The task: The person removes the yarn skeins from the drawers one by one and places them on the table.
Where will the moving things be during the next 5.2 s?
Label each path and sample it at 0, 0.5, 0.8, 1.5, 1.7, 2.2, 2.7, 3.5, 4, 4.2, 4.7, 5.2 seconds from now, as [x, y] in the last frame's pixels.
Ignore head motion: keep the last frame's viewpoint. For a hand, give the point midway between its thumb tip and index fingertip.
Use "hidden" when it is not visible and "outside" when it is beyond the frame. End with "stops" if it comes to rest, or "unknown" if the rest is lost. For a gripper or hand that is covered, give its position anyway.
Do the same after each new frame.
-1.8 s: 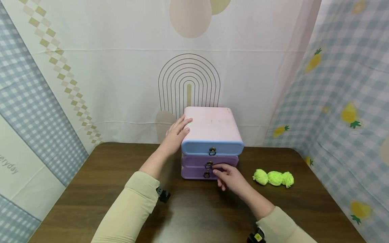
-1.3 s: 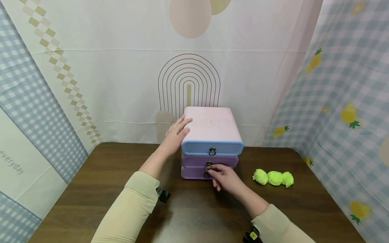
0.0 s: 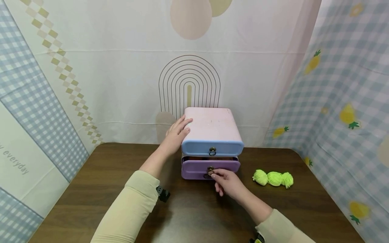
purple drawer with ring pull: [210, 165] [211, 171] [211, 175] [212, 180] [212, 181] stops
right hand: [212, 174] [212, 182] [213, 188] [214, 195] [214, 197] [214, 199] [215, 204] [220, 199] [225, 184] [227, 179] [227, 176] [225, 179]

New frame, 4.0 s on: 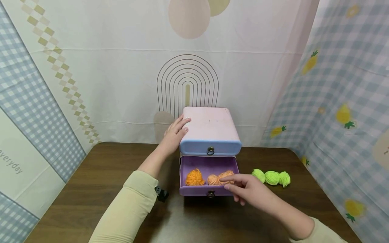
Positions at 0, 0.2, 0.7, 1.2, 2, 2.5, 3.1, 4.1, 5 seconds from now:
peach yarn skein: [220, 179] [220, 179] [220, 179] [220, 179] [220, 181] [220, 177] [228, 166] [258, 181] [265, 187]
right hand: [223, 184] [225, 178] [225, 175] [223, 179] [224, 182] [225, 177] [233, 167] [262, 183] [270, 188]

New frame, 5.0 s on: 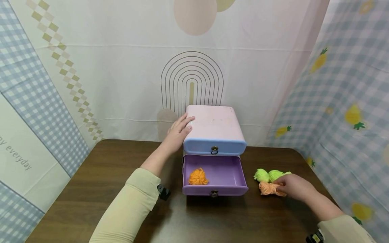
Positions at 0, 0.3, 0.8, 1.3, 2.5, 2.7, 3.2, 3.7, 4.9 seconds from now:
right hand: [275, 189] [275, 186] [278, 184] [271, 177] [221, 172] [214, 172] [207, 172] [201, 176] [201, 178]

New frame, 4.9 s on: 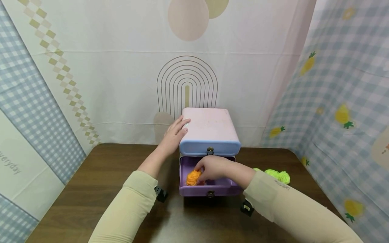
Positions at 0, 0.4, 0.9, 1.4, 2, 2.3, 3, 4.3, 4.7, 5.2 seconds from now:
orange yarn skein: [194, 178] [197, 173] [206, 168] [229, 166] [270, 177] [286, 184] [291, 191] stops
right hand: [197, 178] [200, 173] [209, 168] [231, 167] [271, 175] [288, 182] [294, 190] [290, 184] [275, 186] [258, 199]

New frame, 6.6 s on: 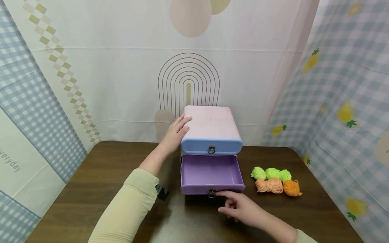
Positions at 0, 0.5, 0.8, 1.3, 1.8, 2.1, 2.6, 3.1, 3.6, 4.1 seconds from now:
purple drawer with ring pull: [211, 180] [212, 180] [212, 180] [212, 178] [211, 172] [210, 167] [209, 160] stops
right hand: [217, 202] [213, 200] [213, 198] [213, 196] [212, 186] [211, 178] [210, 168] [210, 171] [215, 178] [212, 177]

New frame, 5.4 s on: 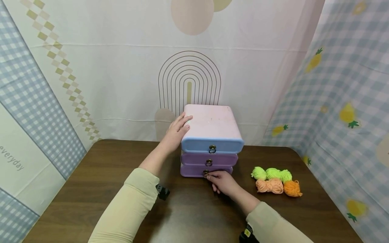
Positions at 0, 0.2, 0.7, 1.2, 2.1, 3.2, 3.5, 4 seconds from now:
purple drawer with ring pull: [205, 171] [206, 172] [207, 176] [208, 182] [209, 188] stops
right hand: [208, 177] [208, 178] [209, 183] [210, 193] [212, 204] [216, 210] [221, 209] [227, 193]

